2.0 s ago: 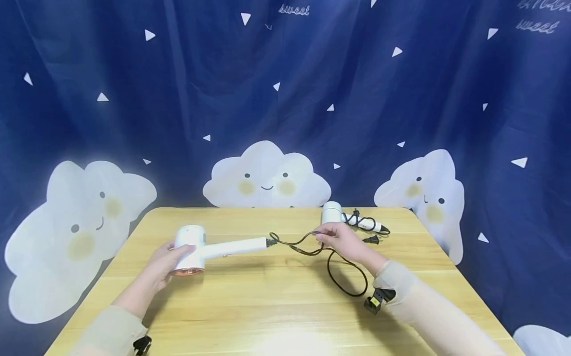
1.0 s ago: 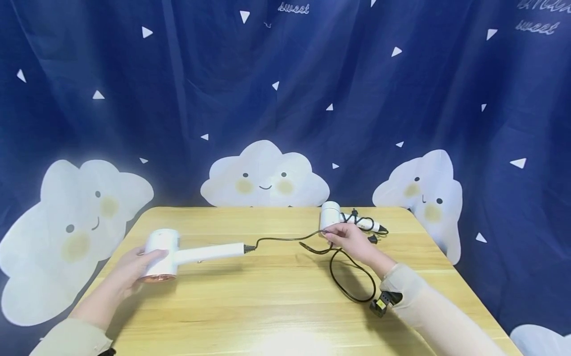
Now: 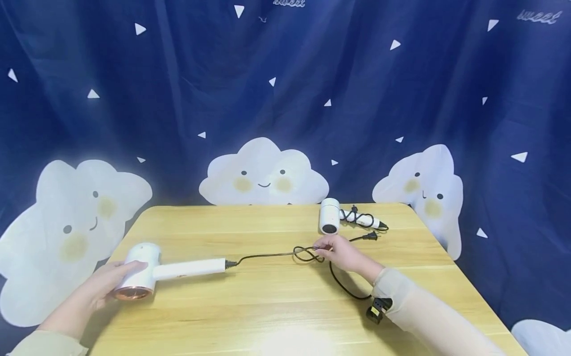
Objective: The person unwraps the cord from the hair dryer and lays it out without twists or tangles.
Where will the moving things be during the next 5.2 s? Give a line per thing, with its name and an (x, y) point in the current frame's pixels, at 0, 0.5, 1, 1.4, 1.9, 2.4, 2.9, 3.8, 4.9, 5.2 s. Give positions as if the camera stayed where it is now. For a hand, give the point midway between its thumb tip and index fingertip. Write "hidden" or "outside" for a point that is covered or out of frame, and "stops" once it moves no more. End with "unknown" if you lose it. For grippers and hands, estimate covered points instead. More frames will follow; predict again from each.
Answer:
white hair dryer with rose-gold rim: (154, 272) (151, 279) stops
right hand: (314, 252) (310, 265) (309, 271) (310, 272) (309, 273) (314, 273) (321, 271) (355, 267) (366, 276) (367, 271)

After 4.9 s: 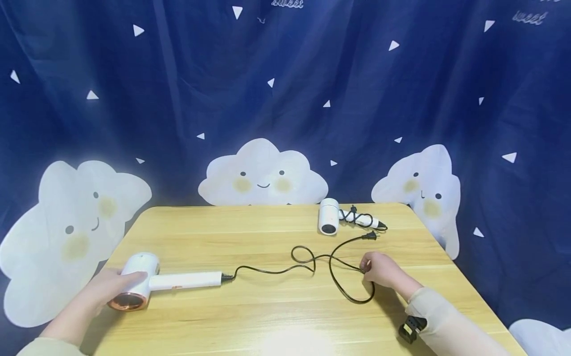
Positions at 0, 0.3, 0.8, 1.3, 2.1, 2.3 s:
white hair dryer with rose-gold rim: (149, 282) (149, 282) (149, 283) (142, 284) stops
black power cord with plug: (321, 257) (322, 257) (324, 254) (334, 249) (335, 244) (337, 244)
left hand: (136, 278) (135, 280) (135, 278) (126, 278) stops
right hand: (365, 277) (366, 271) (369, 255) (381, 238) (414, 210) (422, 206)

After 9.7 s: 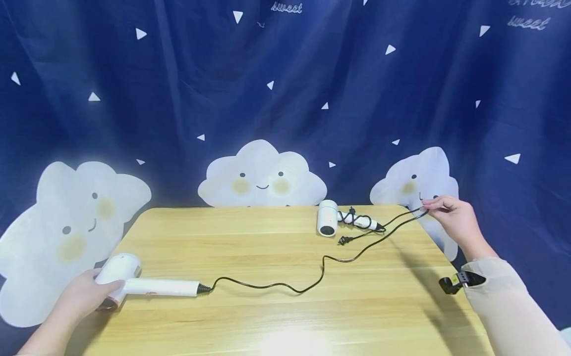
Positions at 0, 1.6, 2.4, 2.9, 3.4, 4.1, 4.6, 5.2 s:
left hand: (106, 278) (106, 277) (104, 276) (104, 273) (107, 265) stops

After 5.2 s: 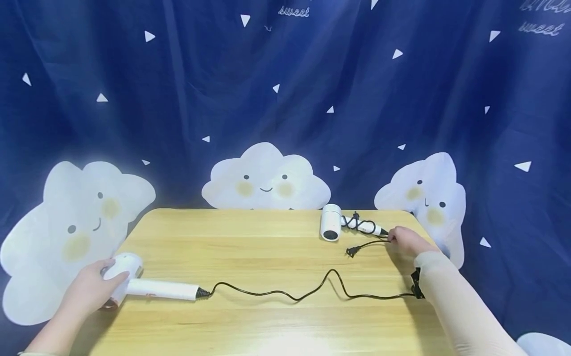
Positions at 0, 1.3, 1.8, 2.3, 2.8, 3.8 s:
right hand: (392, 243) (409, 211) (420, 207) (415, 217) (421, 235) (418, 245)

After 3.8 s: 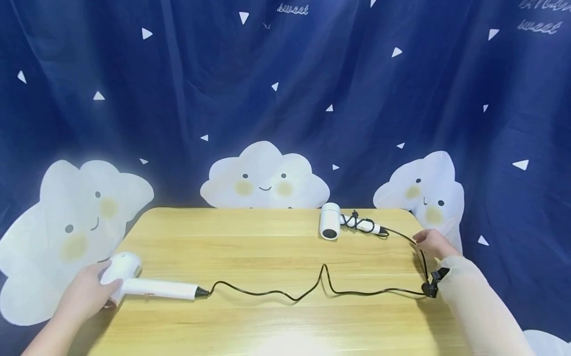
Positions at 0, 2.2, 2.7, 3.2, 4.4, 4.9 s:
left hand: (108, 271) (109, 271) (109, 272) (127, 259) (244, 240) (281, 227)

